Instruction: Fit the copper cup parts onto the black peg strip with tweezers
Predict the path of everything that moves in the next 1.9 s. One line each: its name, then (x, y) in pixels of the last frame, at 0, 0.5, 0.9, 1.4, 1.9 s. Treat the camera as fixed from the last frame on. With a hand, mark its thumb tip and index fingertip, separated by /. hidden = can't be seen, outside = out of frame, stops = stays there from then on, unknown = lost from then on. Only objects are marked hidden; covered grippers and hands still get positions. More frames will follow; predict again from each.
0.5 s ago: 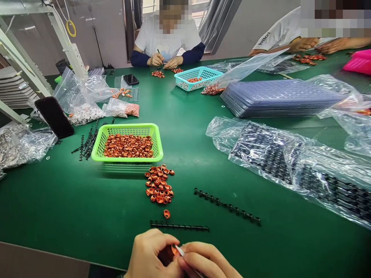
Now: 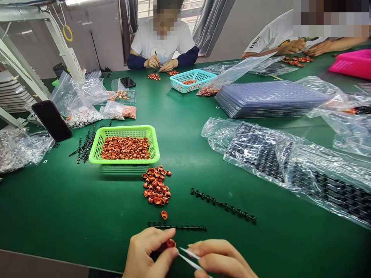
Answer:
metal tweezers: hidden hidden (229, 236) (203, 226) (202, 227)
copper cup part: (165, 215) (165, 215) (165, 215) (162, 222) (160, 230)
left hand: (174, 249)/(181, 234) (174, 244)/(177, 233) (144, 181)/(153, 172) (158, 229)/(166, 231) (160, 236)/(168, 231)

